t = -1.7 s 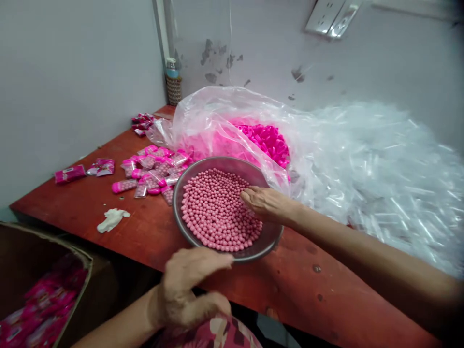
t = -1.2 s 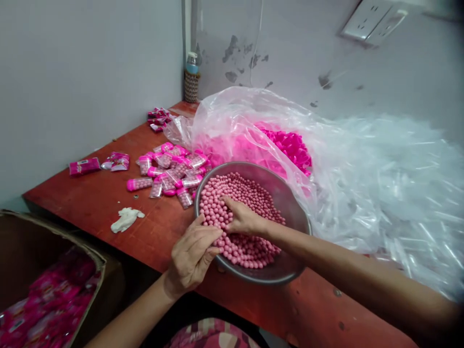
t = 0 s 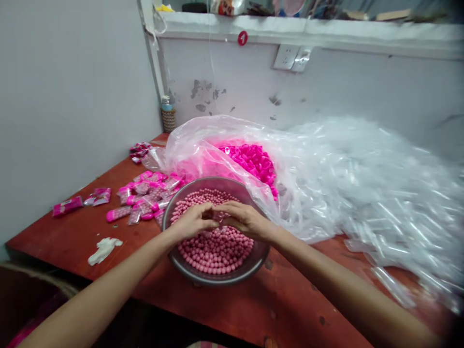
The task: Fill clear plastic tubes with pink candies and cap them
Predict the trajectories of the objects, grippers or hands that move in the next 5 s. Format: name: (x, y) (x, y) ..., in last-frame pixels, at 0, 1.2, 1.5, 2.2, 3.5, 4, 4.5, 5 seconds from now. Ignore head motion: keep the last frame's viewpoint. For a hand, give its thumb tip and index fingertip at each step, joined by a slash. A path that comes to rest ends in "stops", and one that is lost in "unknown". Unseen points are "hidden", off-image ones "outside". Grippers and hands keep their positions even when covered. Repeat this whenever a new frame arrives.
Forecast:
clear plastic tube: (218, 217) (225, 226) (217, 219) (216, 221) (210, 230) (211, 223) (212, 230) (177, 189)
pink flip cap: hidden hidden hidden hidden (221, 225) (229, 218) (222, 226) (187, 182)
left hand: (218, 226)/(218, 221) (222, 227)/(225, 220) (217, 221)/(218, 214) (215, 222)/(218, 214) (216, 230)/(225, 222) (215, 222)/(222, 212) (215, 228)/(221, 233) (182, 189)/(182, 180)
right hand: (224, 223)/(212, 211) (231, 236)/(233, 231) (263, 158)/(260, 164) (250, 159)/(254, 157) (219, 229)/(224, 231) (245, 223)/(240, 212) (221, 222)/(222, 221) (227, 208)/(225, 208)

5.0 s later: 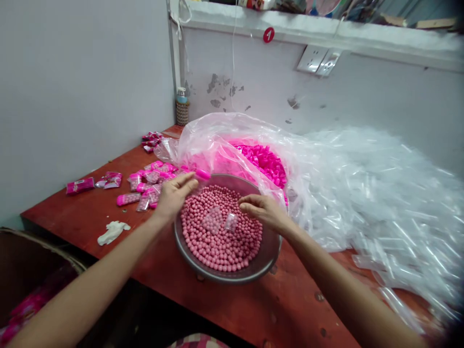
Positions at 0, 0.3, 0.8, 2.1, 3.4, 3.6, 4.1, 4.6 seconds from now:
clear plastic tube: (231, 222) (230, 221) (229, 210) (235, 222) (230, 221) (229, 220) (225, 210) (232, 216)
pink flip cap: hidden hidden hidden hidden hidden (293, 177) (234, 201) (241, 203)
left hand: (197, 181)/(196, 173) (179, 172)/(177, 164) (230, 216)/(236, 210) (234, 231)/(241, 223) unknown
right hand: (239, 206)/(237, 206) (233, 225)/(235, 216) (235, 211)/(235, 212) (242, 214)/(235, 209) (274, 188)/(276, 190) (287, 182)/(288, 183) (238, 213)/(233, 204) (244, 214)/(238, 204)

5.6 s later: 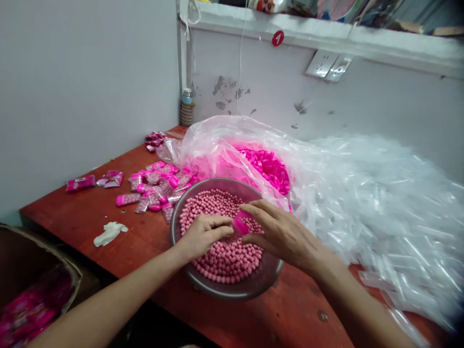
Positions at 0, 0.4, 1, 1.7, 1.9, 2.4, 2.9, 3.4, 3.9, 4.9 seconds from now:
clear plastic tube: (230, 230) (224, 227) (218, 219) (180, 168) hidden hidden hidden hidden hidden hidden
pink flip cap: (241, 225) (230, 214) (223, 205) (185, 156) hidden hidden hidden hidden hidden hidden
clear plastic tube: hidden hidden hidden (214, 222) (214, 222) (218, 217) (242, 220) (231, 215) (230, 219) (231, 233)
left hand: (234, 231)/(241, 233) (228, 222)/(231, 221) (224, 216)/(226, 214) (192, 168)/(193, 160) (186, 172)/(183, 156) (214, 216)/(221, 202) (244, 227)/(245, 218) (235, 220)/(235, 211) (235, 219)/(232, 212) (239, 235)/(246, 237)
right hand: (243, 238)/(235, 211) (224, 234)/(232, 206) (221, 227)/(226, 197) (227, 213)/(231, 191) (222, 220)/(222, 212) (223, 211)/(227, 211) (258, 223)/(252, 221) (277, 199)/(270, 199) (274, 181)/(272, 181) (248, 238)/(243, 231)

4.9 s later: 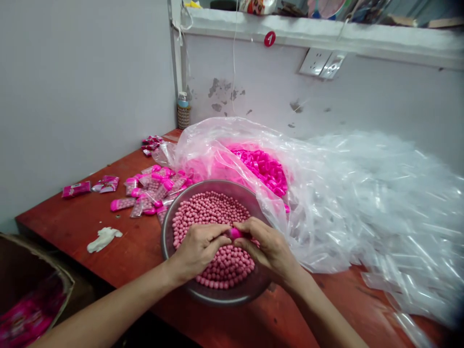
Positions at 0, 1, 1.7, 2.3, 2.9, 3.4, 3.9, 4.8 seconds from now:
pink flip cap: (235, 233) (241, 242) hidden hidden hidden hidden hidden hidden
clear plastic tube: (199, 237) (199, 237) (199, 237) (206, 219) (231, 233) (221, 224) (217, 223) (216, 238)
left hand: (231, 239)/(238, 240) (235, 242)/(243, 250) unknown
right hand: (239, 241)/(234, 235) (241, 237)/(235, 228) (212, 229)/(215, 229) (204, 229)/(208, 223) (238, 244)/(227, 230) (274, 175)/(269, 177) (265, 175)/(267, 176) (231, 241)/(232, 243)

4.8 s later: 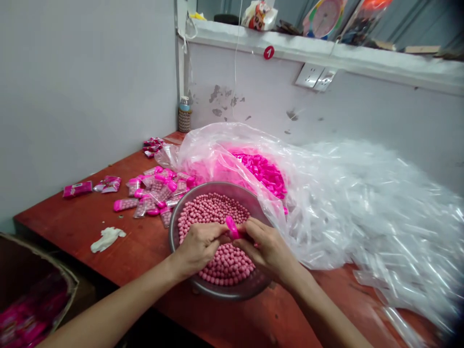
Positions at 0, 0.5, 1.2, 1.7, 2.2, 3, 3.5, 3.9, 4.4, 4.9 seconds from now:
clear plastic tube: (224, 235) (226, 236) (218, 227) hidden hidden hidden hidden hidden hidden hidden
pink flip cap: (232, 227) (238, 234) (222, 215) hidden hidden hidden hidden hidden hidden hidden
bunch of clear plastic tubes: hidden hidden hidden hidden (408, 323) outside (360, 343) (355, 347) outside (330, 310)
left hand: (226, 237)/(238, 236) (234, 237)/(237, 246) (224, 220)/(226, 221) unknown
right hand: (238, 237)/(238, 240) (239, 237)/(222, 218) (220, 236)/(226, 208) (282, 262)/(287, 234) (411, 334)/(413, 323) outside outside outside outside (379, 283)/(365, 274)

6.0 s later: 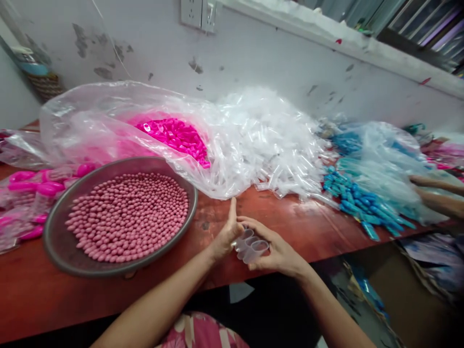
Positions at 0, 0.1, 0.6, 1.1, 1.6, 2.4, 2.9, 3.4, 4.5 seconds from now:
metal bowl of pink candies: (122, 217) (122, 217) (122, 217) (122, 217) (129, 216) (133, 217) (139, 215) stops
bunch of clear plastic tubes: (250, 247) (245, 247) (238, 242) (202, 217) (160, 212) (98, 205) (117, 193) hidden hidden
left hand: (242, 223)/(235, 201) (232, 215)/(228, 204) (249, 263)/(235, 224) (214, 278)/(168, 203) (66, 247)/(32, 224) (74, 239)/(55, 217) (112, 196)/(110, 201) (115, 197)/(126, 193) (106, 193)/(118, 188)
right hand: (249, 267)/(240, 223) (241, 267)/(236, 228) (233, 261)/(233, 228) (195, 236)/(194, 199) (140, 196)/(143, 195) (92, 224)/(99, 195) (123, 208)/(125, 180) (125, 202)/(114, 191) unknown

